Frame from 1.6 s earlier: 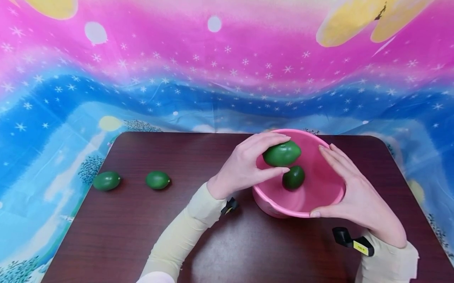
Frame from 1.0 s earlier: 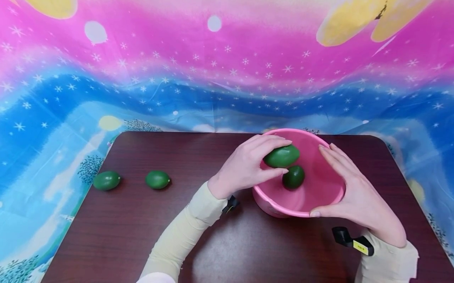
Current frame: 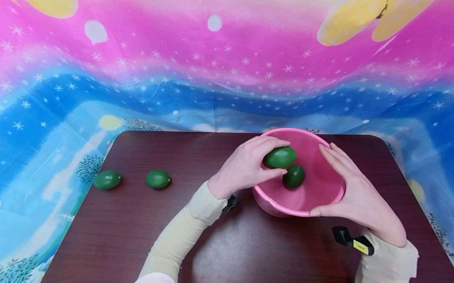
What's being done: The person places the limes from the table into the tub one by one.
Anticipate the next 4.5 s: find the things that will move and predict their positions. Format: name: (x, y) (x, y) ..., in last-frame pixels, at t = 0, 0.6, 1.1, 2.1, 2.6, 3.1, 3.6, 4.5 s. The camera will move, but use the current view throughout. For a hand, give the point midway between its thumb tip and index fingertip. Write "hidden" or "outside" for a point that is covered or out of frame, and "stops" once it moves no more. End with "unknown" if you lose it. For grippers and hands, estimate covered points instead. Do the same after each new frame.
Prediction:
green lime: (280, 157) (279, 157) (267, 191) stops
left hand: (291, 160) (291, 158) (290, 155) (282, 150) (268, 145) (254, 142) (242, 140) (222, 141)

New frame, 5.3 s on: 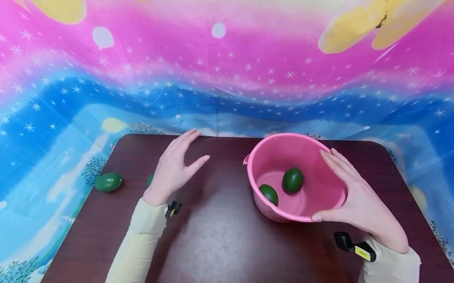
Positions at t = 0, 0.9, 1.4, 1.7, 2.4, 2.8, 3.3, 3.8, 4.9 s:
green lime: (152, 182) (152, 182) (152, 182) (152, 182) (152, 182) (152, 182) (161, 183) (161, 182) (164, 169)
left hand: (206, 145) (185, 145) (178, 150) (173, 154) (171, 167) (171, 173) (170, 179) (169, 181) (173, 166)

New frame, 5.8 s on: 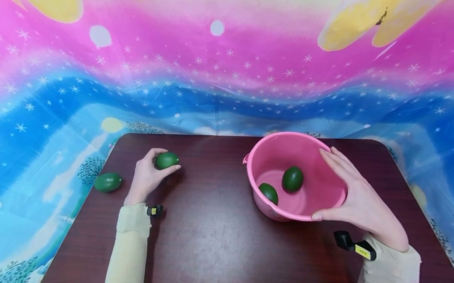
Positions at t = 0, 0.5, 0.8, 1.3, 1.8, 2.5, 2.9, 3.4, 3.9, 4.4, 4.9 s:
green lime: (167, 161) (171, 157) (173, 156) (175, 156) (178, 155) (180, 153) (182, 153) (190, 155) (195, 155) (200, 155) (202, 155)
left hand: (174, 159) (178, 155) (181, 155) (183, 154) (186, 153) (188, 152) (190, 152) (199, 154) (205, 154) (210, 155) (212, 155)

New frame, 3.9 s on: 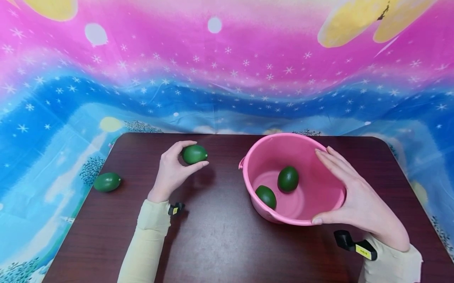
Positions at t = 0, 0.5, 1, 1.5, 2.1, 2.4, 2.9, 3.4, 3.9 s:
green lime: (194, 154) (199, 154) (201, 155) (205, 155) (211, 156) (212, 156) (216, 157) (219, 158) (224, 159)
left hand: (204, 154) (209, 155) (211, 155) (214, 155) (220, 156) (221, 157) (225, 158) (228, 159) (233, 161)

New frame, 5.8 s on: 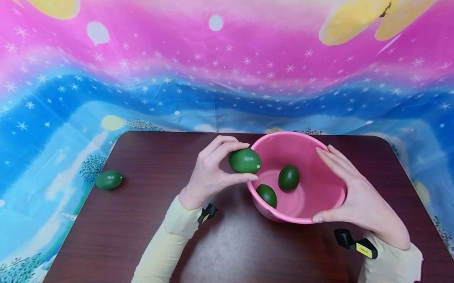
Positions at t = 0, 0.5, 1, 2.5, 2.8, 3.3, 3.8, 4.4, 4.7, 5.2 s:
green lime: (245, 161) (252, 163) (257, 160) (276, 159) (277, 160) (277, 161) (270, 179) stops
left hand: (255, 164) (261, 166) (267, 165) (286, 164) (287, 165) (287, 165) (288, 166) (287, 166) (287, 166) (281, 160)

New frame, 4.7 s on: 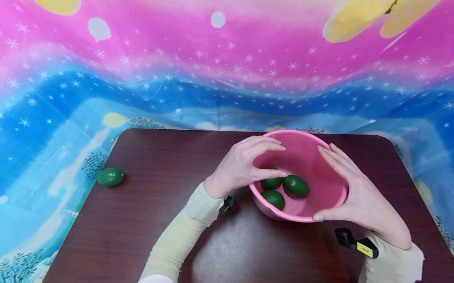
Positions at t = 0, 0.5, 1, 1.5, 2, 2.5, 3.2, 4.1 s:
left hand: (289, 165) (283, 159) (273, 154) (257, 148) (243, 141) (234, 137) (213, 133) (180, 135)

